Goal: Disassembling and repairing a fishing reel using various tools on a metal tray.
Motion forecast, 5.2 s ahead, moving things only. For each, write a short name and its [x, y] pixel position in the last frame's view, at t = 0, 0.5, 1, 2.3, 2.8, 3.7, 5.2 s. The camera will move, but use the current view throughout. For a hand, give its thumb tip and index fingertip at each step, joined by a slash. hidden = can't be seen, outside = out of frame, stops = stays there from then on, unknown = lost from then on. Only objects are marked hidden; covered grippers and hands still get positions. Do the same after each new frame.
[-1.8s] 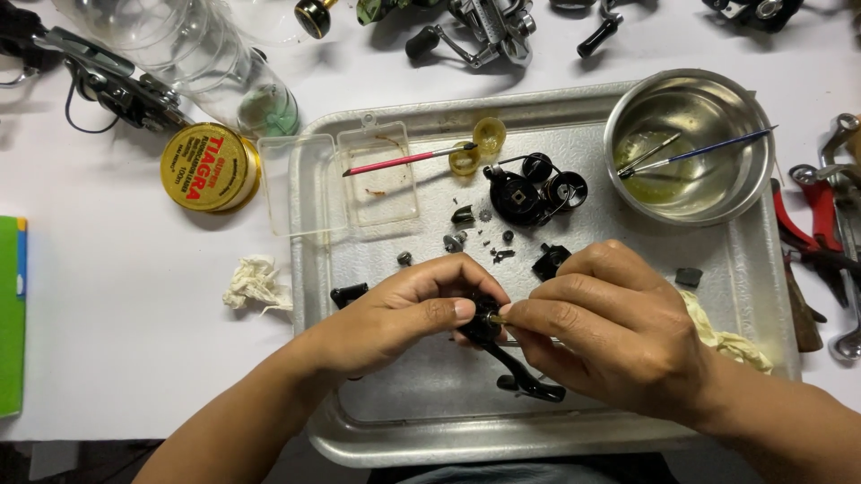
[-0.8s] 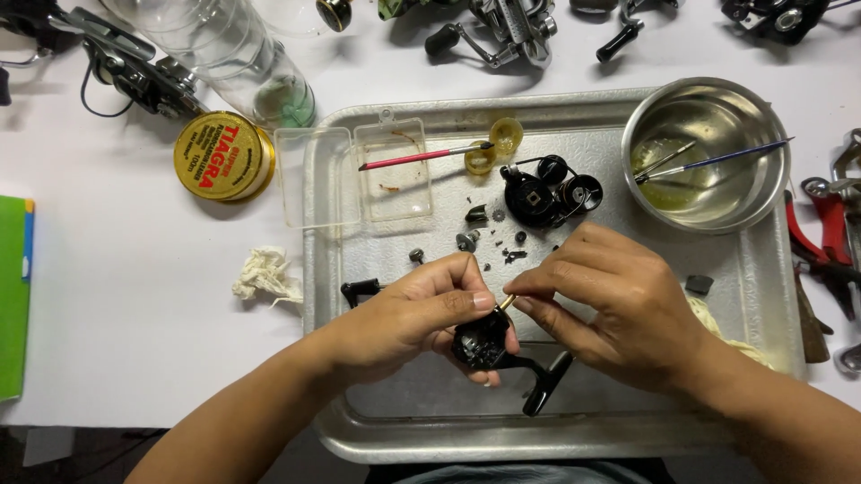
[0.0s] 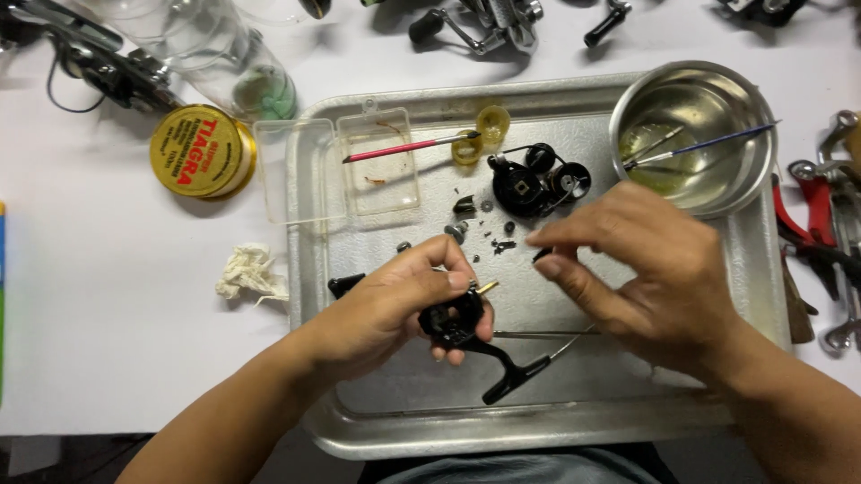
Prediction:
black fishing reel body: [457, 324] [433, 303] [423, 293] [452, 312] [445, 305] [439, 297] [452, 331]
brass pinion gear shaft: [486, 288] [463, 272] [451, 258] [467, 268] [453, 262] [436, 251] [429, 291]
pink-handled screwdriver: [572, 343] [572, 343] [583, 333] [561, 327] [544, 329] [525, 321] [523, 362]
left hand: [470, 277]/[457, 288] [445, 246]/[441, 273] [434, 236]/[427, 261] [454, 261]/[452, 276] [439, 255]/[441, 270] [419, 253]/[429, 268] [410, 300]/[425, 317]
right hand: [536, 263]/[532, 244] [611, 345]/[610, 322] [632, 331]/[606, 313] [601, 349]/[583, 328] [568, 353]/[555, 326] [549, 344]/[537, 315] [550, 381]/[526, 347]

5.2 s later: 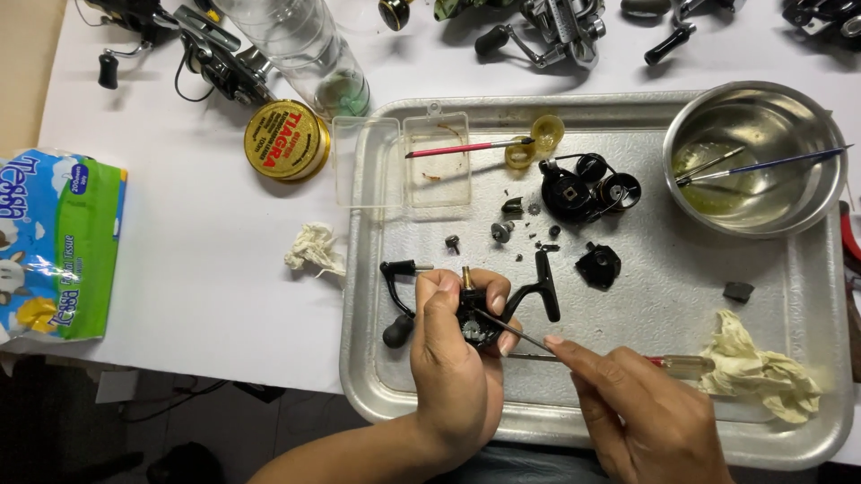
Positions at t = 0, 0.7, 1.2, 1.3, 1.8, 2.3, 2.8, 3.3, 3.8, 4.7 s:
black fishing reel body: [484, 317] [484, 314] [506, 340] [527, 356] [547, 375] [539, 380] [524, 385] [502, 371] [476, 380] [431, 333]
brass pinion gear shaft: [467, 278] [461, 279] [507, 299] [534, 318] [560, 350] [560, 355] [549, 359] [526, 355] [493, 367] [441, 329]
pink-handled screwdriver: [549, 350] [538, 353] [654, 343] [647, 306] [590, 311] [593, 321] [597, 326] [674, 329] [639, 345] [623, 344]
left hand: [449, 285]/[461, 302] [444, 286]/[459, 301] [476, 293]/[495, 314] [503, 303]/[523, 326] [538, 319]/[547, 352] [535, 322]/[541, 356] [532, 318]/[545, 349] [487, 327]/[505, 348] [456, 386]/[479, 367] [439, 368]/[455, 318]
right hand: [574, 375]/[554, 339] [561, 387]/[545, 349] [677, 363]/[658, 355] [624, 355]/[612, 323] [571, 340]/[573, 349] [573, 344]/[575, 355] [590, 362]/[571, 338] [682, 352]/[651, 337] [664, 359]/[629, 349] [751, 343]/[749, 320]

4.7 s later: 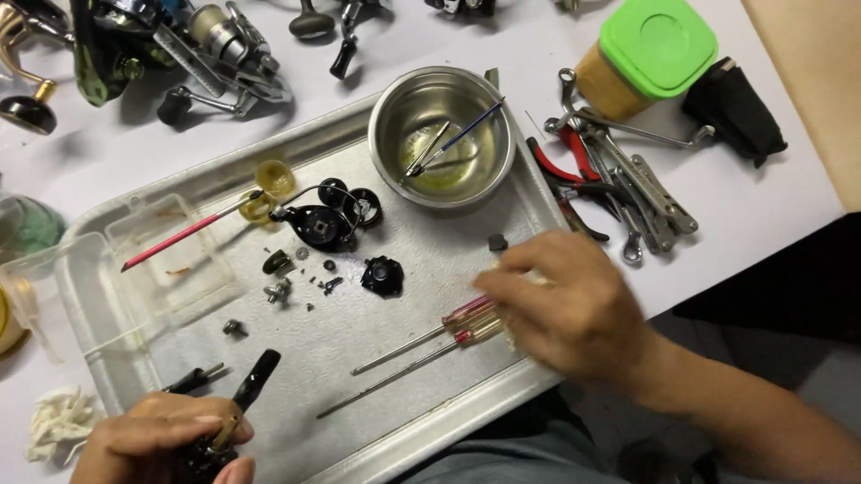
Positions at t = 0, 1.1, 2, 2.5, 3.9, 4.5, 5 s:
black fishing reel body: [213, 444] [214, 429] [226, 423] [216, 435] [264, 457] [285, 450] [304, 465]
brass pinion gear shaft: [225, 432] [237, 417] [256, 403] [255, 403] [328, 425] [341, 425] [350, 442]
dark needle-nose pliers: [579, 204] [579, 204] [645, 171] hidden [398, 398] [412, 403] [409, 418]
left hand: [249, 469]/[228, 415] [258, 434]/[224, 436] [255, 421]/[253, 393] [271, 424]/[239, 404] [296, 471]/[291, 438] [311, 462]/[299, 434] [336, 461]/[298, 451]
right hand: [494, 294]/[481, 278] [667, 155]/[661, 147] [649, 181]/[655, 164] unknown

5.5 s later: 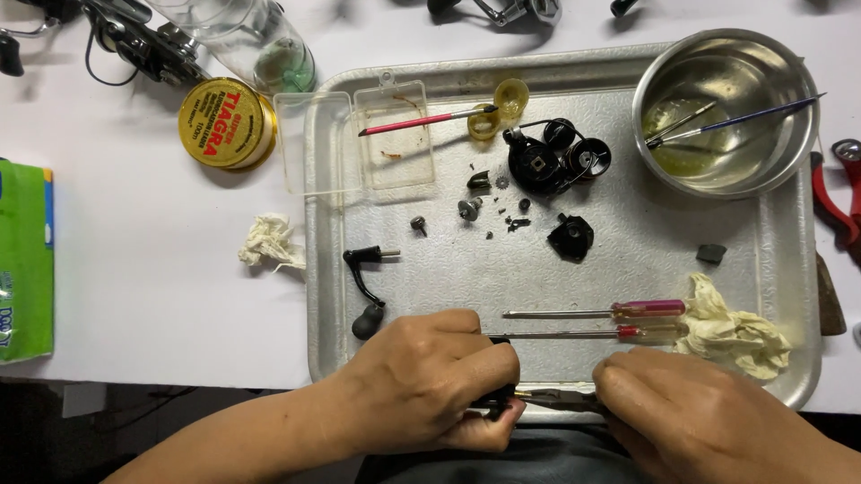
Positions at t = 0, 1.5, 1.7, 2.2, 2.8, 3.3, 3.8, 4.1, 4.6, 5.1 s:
black fishing reel body: [496, 395] [498, 392] [499, 393] [456, 340] [422, 308] [418, 313] [429, 321] [436, 349] [440, 359] [449, 364]
brass pinion gear shaft: [522, 395] [524, 387] [525, 388] [477, 329] [453, 298] [444, 277] [461, 280] [478, 322] [486, 342] [492, 346]
dark needle-nose pliers: [581, 401] [586, 398] [592, 402] [611, 379] [638, 319] [673, 291] [676, 304] [590, 324] [548, 326] [553, 336]
left hand: [522, 398]/[487, 386] [525, 394]/[486, 377] [523, 389]/[489, 375] [481, 335]/[450, 329] [459, 326]/[442, 300] [415, 271]/[438, 285] [432, 270]/[453, 291] [446, 289]/[473, 330] [461, 302]/[481, 347] [469, 300]/[486, 340]
right hand: [605, 411]/[628, 423] [605, 412]/[623, 417] [615, 426]/[621, 422] [627, 400]/[631, 389] [645, 337]/[644, 329] [669, 302]/[697, 297] [670, 318]/[696, 327] [607, 327]/[618, 322] [575, 295]/[596, 325] [568, 310]/[605, 341]

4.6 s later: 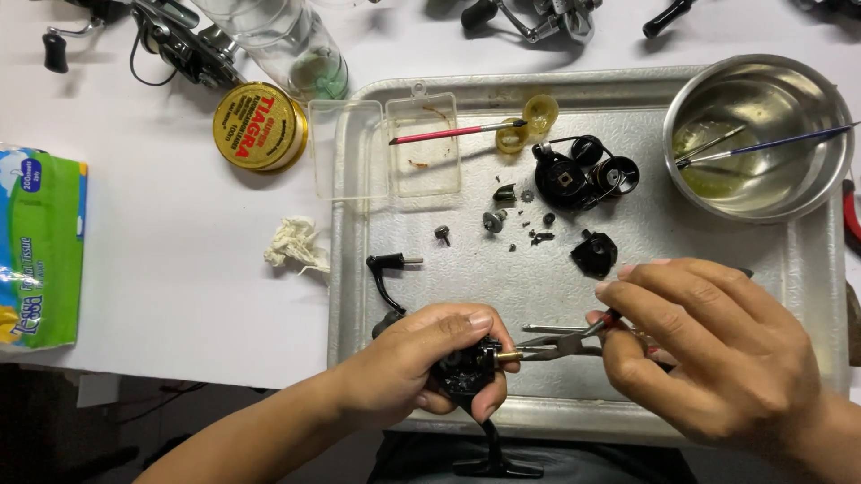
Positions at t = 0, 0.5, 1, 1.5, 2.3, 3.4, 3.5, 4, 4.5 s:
black fishing reel body: [467, 372] [474, 378] [485, 404] [454, 420] [477, 327] [463, 290] [463, 284] stops
brass pinion gear shaft: [510, 356] [517, 361] [528, 393] [563, 423] [602, 306] [772, 194] [747, 174] [722, 183] [722, 183]
dark needle-nose pliers: [581, 346] [586, 356] [595, 389] [641, 439] [679, 325] outside [859, 199] outside outside
left hand: [490, 316]/[508, 363] [498, 315]/[513, 356] [507, 344]/[522, 390] [483, 380]/[501, 413] [498, 288]/[519, 315] [486, 250]/[494, 267] [485, 248]/[489, 264] [484, 246]/[491, 258] [475, 259]/[493, 253]
right hand: [612, 316]/[631, 347] [602, 330]/[638, 363] [617, 366]/[642, 395] [651, 435]/[678, 450] [678, 335]/[714, 332] outside outside outside outside

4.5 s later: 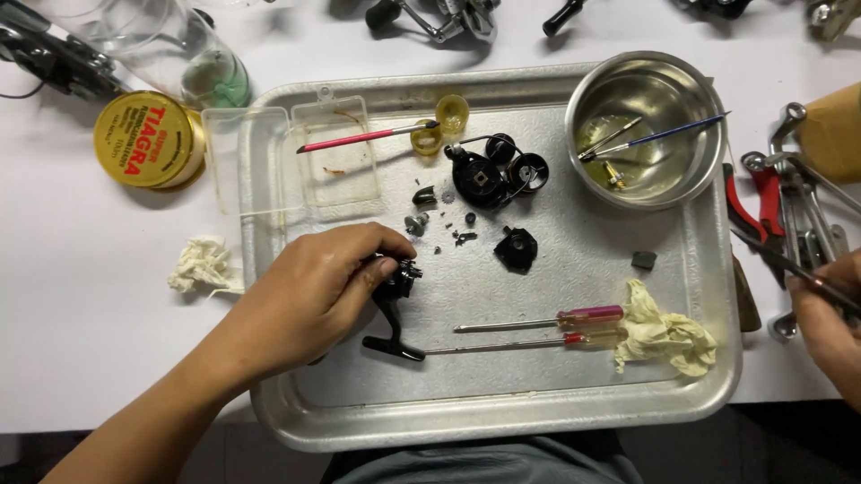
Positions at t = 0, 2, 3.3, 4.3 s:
brass pinion gear shaft: [612, 175] [612, 175] [611, 196] [612, 212]
dark needle-nose pliers: [794, 268] [770, 282] stops
round steel bowl: [646, 130] [646, 130] [649, 173] [658, 178]
blue-handled paintbrush: [655, 134] [655, 134] [717, 151] [712, 183]
thin steel reel shaft: [613, 136] [613, 136] [618, 166] [622, 192]
left hand: [390, 266]/[410, 258] [315, 254]/[318, 275] [595, 130]/[615, 101] [613, 150]/[614, 131]
right hand: [797, 276]/[809, 276] [826, 261]/[823, 235] [716, 161]/[735, 142] [696, 187]/[703, 184]

